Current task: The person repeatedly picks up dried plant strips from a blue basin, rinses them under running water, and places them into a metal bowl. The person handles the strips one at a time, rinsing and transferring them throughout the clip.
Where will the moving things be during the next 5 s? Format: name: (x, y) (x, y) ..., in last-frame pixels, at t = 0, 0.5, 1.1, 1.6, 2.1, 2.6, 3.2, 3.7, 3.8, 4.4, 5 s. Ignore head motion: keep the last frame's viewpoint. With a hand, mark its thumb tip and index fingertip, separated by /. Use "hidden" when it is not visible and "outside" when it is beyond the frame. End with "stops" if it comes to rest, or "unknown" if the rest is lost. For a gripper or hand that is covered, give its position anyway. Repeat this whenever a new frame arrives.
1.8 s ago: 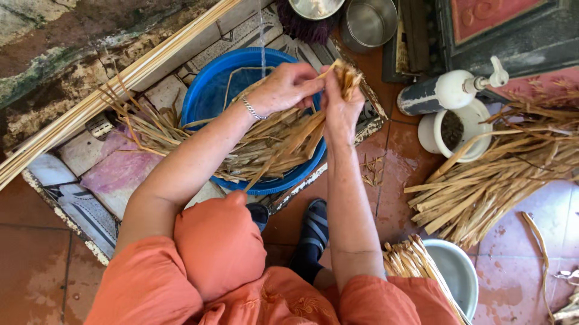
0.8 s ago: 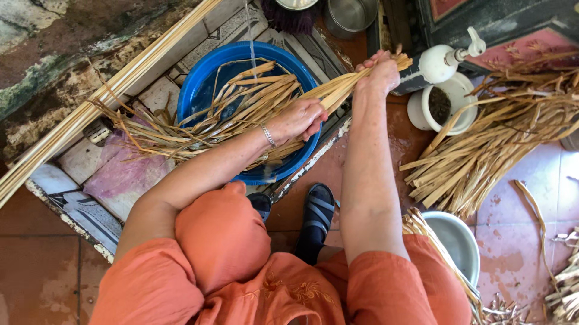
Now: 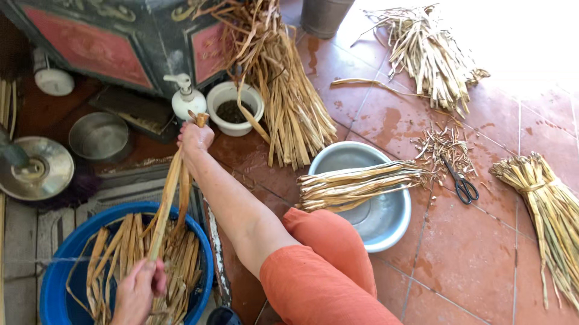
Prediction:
bunch of dried plant strips: (169, 199) (159, 197) (93, 230) (106, 255) (158, 283) (133, 269) (329, 96) (380, 146) (358, 172) (328, 180) (328, 180)
left hand: (150, 262)/(163, 266) (140, 306)/(116, 293) (108, 270)/(102, 265) (91, 319)/(69, 313) (169, 313)/(153, 306) (148, 310)/(133, 304) (118, 313)/(107, 309) outside outside outside (151, 315)/(139, 309)
right hand: (191, 123)/(187, 125) (173, 120)/(170, 122) (38, 167)/(29, 162) (131, 225)/(125, 221) (196, 269)/(168, 275) (144, 247)/(145, 240) (347, 93)/(350, 89) (332, 165)/(327, 160) (315, 183)/(310, 178) (288, 192)/(279, 176) (190, 257)/(184, 249)

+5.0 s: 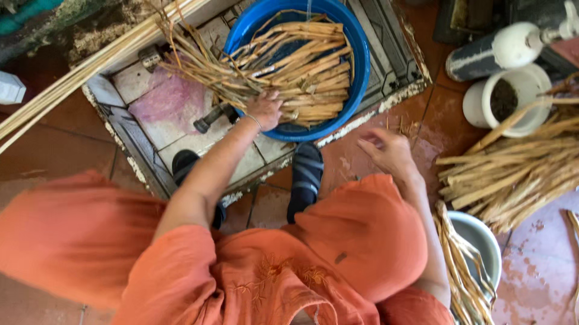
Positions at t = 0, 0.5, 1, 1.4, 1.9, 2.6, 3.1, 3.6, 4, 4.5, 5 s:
small bunch of dried plant strips: hidden hidden hidden hidden hidden hidden hidden hidden hidden (313, 85) (332, 75)
left hand: (279, 113)/(281, 101) (278, 110)/(275, 107) (270, 99)/(266, 100) (224, 90)/(223, 91) (266, 106)/(262, 106) (270, 102)/(274, 108) (266, 102)/(260, 116) (269, 93)/(266, 86) (281, 91)/(285, 83) (326, 68)/(330, 81) (334, 77)/(337, 90)
right hand: (360, 143)/(364, 134) (309, 113)/(317, 105) (330, 94)/(329, 87) (316, 103)/(314, 101) (313, 105)/(312, 102) (281, 138)/(284, 142) (367, 117)/(368, 116) (380, 113)/(387, 108) (315, 85)/(308, 85) (328, 55)/(314, 58) (368, 25)/(361, 24)

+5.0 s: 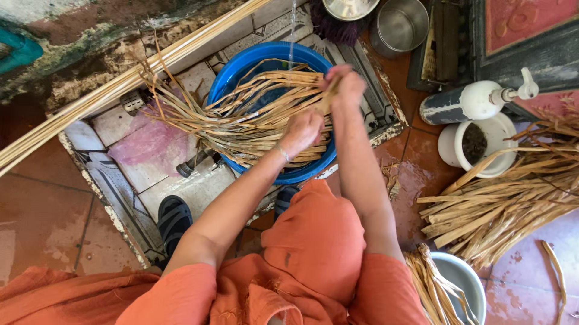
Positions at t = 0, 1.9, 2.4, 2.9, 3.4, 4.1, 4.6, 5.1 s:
small bunch of dried plant strips: (317, 116) (282, 134) (304, 134) (310, 132) (308, 135) (319, 135) (317, 140) (298, 162)
right hand: (350, 69)/(343, 69) (290, 129)/(283, 120) (305, 96)/(305, 100) (301, 101)/(304, 100) (316, 87)/(306, 88) (368, 94)/(363, 92) (401, 97)/(398, 95) (299, 112)/(308, 111)

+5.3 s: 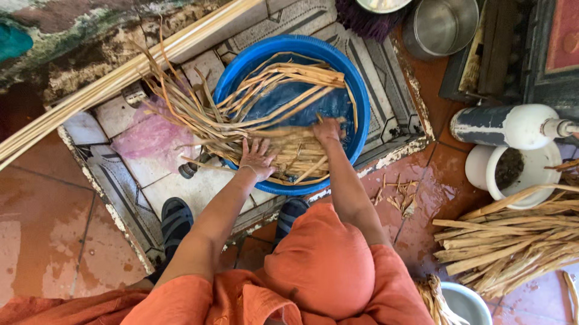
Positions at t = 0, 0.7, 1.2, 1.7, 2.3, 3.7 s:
small bunch of dried plant strips: (308, 162) (332, 153) (322, 146) (329, 148) (331, 153) (296, 153)
left hand: (278, 171)/(280, 150) (324, 121)/(324, 120) (335, 138)/(329, 136) (332, 163)/(326, 158) (303, 184)/(301, 180) (283, 157)/(280, 149)
right hand: (314, 122)/(321, 122) (334, 109)/(325, 108) (361, 96)/(354, 101) (397, 100)/(395, 98) (426, 107)/(424, 102) (333, 101)/(327, 97)

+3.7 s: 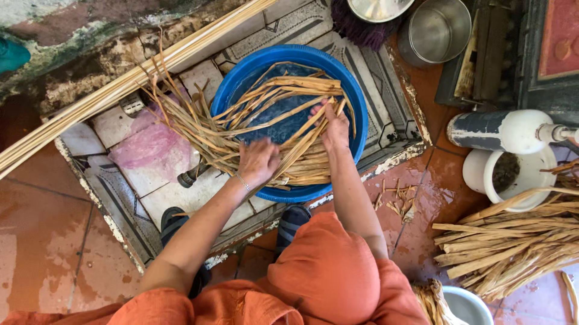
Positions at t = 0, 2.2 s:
small bunch of dried plant strips: (291, 153) (279, 142)
left hand: (279, 157)/(276, 149) (260, 143)/(260, 141)
right hand: (329, 103)/(323, 100) (307, 129)/(303, 124)

